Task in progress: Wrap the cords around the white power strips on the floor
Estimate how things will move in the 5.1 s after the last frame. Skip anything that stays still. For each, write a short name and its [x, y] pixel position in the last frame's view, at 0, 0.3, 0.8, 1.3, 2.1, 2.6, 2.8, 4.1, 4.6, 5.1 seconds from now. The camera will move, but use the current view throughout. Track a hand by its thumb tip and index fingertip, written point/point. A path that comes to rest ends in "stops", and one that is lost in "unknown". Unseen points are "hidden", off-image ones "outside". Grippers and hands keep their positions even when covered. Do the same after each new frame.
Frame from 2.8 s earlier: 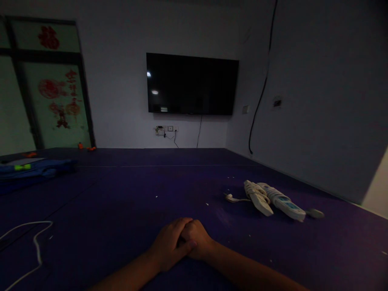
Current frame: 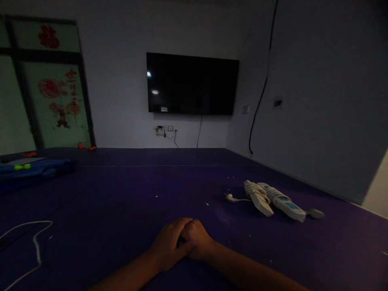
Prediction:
left hand: [197, 245]/[194, 222] [197, 245]/[194, 221] [186, 227]/[185, 209] [188, 231]/[189, 216] [188, 232]/[190, 220] [189, 233]/[191, 222] [189, 233]/[191, 223] [190, 236]/[192, 226] stops
right hand: [177, 245]/[176, 243] [177, 244]/[177, 243] [209, 192]/[210, 191] [225, 198]/[232, 198] [229, 193]/[236, 192] [237, 194]/[232, 183] [237, 193]/[236, 185] [245, 195]/[246, 193] [244, 197]/[241, 194] [248, 195]/[246, 193]

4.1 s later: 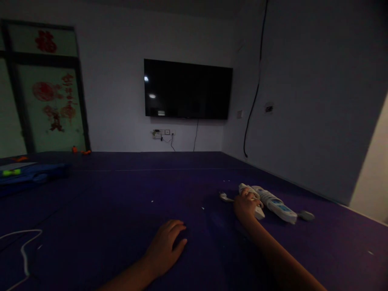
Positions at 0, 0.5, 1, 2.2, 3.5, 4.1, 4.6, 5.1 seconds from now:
white power strip with cord: [252, 201] [251, 201] [253, 201] [252, 201] [247, 195] [183, 206] [172, 225] [169, 225]
left hand: [185, 241]/[188, 231] [186, 242]/[189, 232] [185, 243]/[189, 232] [185, 244]/[188, 233] [186, 244]/[189, 235] [173, 222]/[178, 218] [178, 235]/[179, 225] [175, 235]/[175, 224]
right hand: [240, 198]/[240, 197] [238, 200]/[236, 198] [242, 198]/[241, 196] [237, 196]/[240, 196] [240, 196]/[237, 196] [191, 200]/[188, 197] [184, 214]/[181, 216] [186, 218]/[181, 218]

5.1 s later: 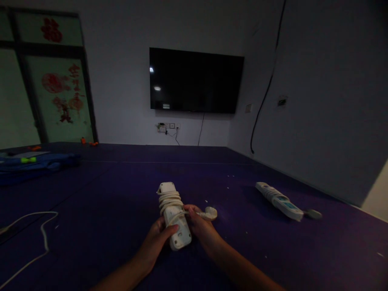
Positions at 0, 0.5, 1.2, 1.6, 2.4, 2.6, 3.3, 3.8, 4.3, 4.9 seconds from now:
white power strip with cord: [174, 215] [171, 212] [165, 209] [155, 202] [162, 206] [163, 207] [169, 211] [168, 210] [173, 210] [177, 214]
left hand: [179, 224]/[179, 215] [176, 223]/[175, 213] [169, 214]/[171, 209] [159, 206]/[162, 202] [162, 212]/[168, 203] [163, 214]/[168, 205] [169, 220]/[171, 212] [171, 217]/[170, 209] [175, 220]/[175, 210] [172, 220]/[171, 213]
right hand: [190, 209]/[185, 209] [191, 210]/[185, 213] [184, 224]/[180, 225] [186, 225]/[184, 226] [201, 201]/[207, 208] [201, 203]/[205, 209] [205, 205]/[209, 209] [206, 203]/[213, 210] [168, 247]/[175, 220] [189, 212]/[177, 220]

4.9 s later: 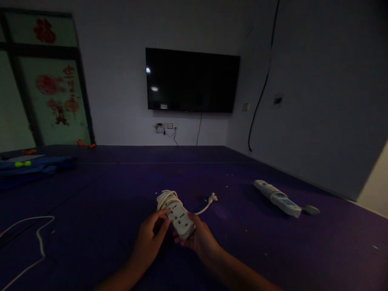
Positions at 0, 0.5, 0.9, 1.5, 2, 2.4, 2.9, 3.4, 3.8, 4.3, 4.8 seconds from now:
white power strip with cord: [176, 214] [174, 205] [171, 209] [172, 211] [175, 214] [177, 224] [181, 230] [165, 209] [170, 215] [167, 213] [176, 226]
left hand: [171, 220]/[170, 213] [168, 213]/[174, 221] [172, 219]/[174, 211] [171, 228]/[170, 215] [173, 232]/[173, 217] [167, 236]/[173, 222] [164, 238]/[176, 227] [159, 220]/[162, 209] [162, 227]/[166, 213] [161, 223]/[164, 212] [163, 235]/[169, 222]
right hand: [188, 212]/[177, 220] [188, 211]/[173, 217] [184, 216]/[169, 227] [192, 212]/[188, 202] [188, 214]/[183, 211] [201, 200]/[199, 200] [207, 205]/[202, 204] [204, 206]/[201, 207] [180, 231]/[177, 228] [176, 238]/[176, 242] [206, 193]/[202, 198]

